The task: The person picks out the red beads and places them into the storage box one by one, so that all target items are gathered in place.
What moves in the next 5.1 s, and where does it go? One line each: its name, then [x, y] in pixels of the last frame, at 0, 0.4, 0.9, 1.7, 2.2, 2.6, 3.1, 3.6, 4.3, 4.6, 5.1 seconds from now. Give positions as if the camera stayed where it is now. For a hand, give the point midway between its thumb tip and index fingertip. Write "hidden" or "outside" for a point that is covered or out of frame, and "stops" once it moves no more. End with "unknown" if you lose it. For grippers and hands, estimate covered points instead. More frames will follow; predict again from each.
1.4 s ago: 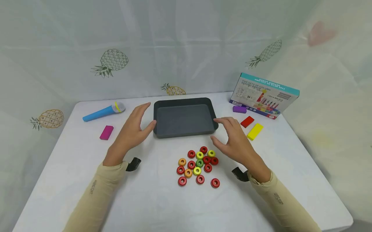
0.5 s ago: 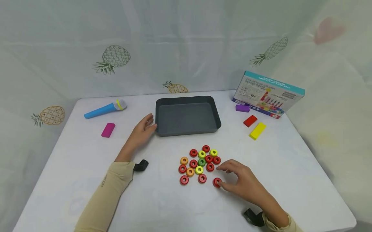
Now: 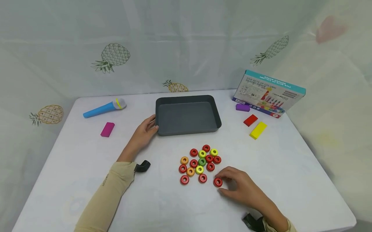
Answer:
red ring bead: [218, 182] [218, 183] [224, 162] [216, 132] [211, 122] [208, 122] stops
right hand: [218, 188] [218, 187] [224, 165] [216, 133] [212, 124] [210, 123] [210, 123] [209, 124] [214, 128] [218, 140] [220, 161]

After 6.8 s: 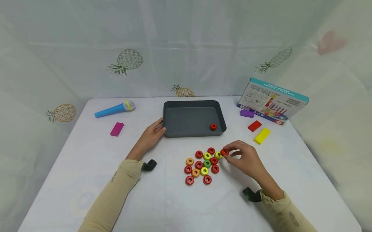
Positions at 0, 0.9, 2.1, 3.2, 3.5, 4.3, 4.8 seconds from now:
red ring bead: [224, 152] [220, 139] [214, 122] [210, 119] stops
right hand: [225, 155] [222, 140] [215, 123] [212, 119] [212, 120] [213, 118] [215, 128]

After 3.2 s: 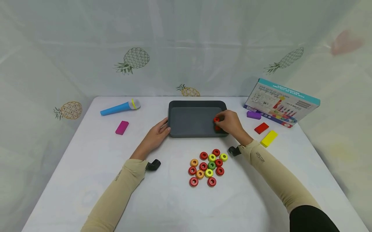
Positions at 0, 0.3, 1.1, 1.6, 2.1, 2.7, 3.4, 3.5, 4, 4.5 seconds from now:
red ring bead: [220, 171] [220, 171] [220, 171] [220, 171] [220, 171] [220, 171] [221, 171] [220, 171] [222, 165] [220, 154]
right hand: [218, 120] [217, 121] [219, 119] [221, 129] [222, 152] [219, 171] [219, 176] [219, 176] [220, 169] [218, 157]

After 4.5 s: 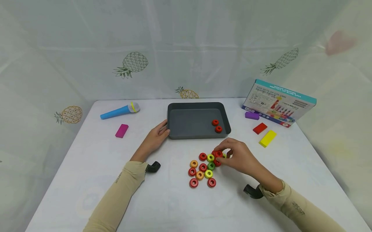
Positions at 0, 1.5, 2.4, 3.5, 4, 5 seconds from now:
red ring bead: [219, 154] [209, 130] stops
right hand: [217, 157] [209, 131] [208, 131] [211, 134] [213, 147] [215, 157]

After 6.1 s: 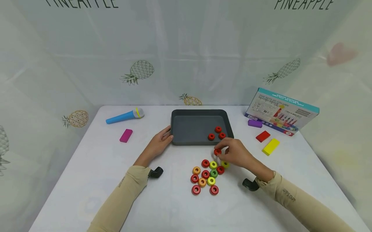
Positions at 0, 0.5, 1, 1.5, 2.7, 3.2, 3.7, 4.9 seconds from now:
red ring bead: [217, 152] [216, 138] [214, 129] [211, 125] [209, 128] stops
right hand: [218, 154] [217, 140] [215, 131] [211, 125] [210, 128] [209, 129] [206, 141] [205, 167]

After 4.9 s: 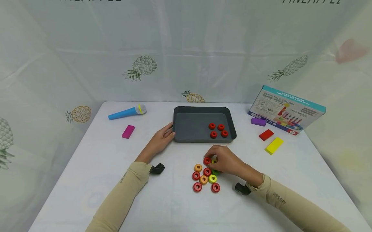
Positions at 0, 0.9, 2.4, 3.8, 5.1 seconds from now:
red ring bead: [207, 161] [206, 157] [205, 131] [205, 134] [205, 135]
right hand: [207, 165] [206, 161] [206, 133] [206, 135] [212, 134]

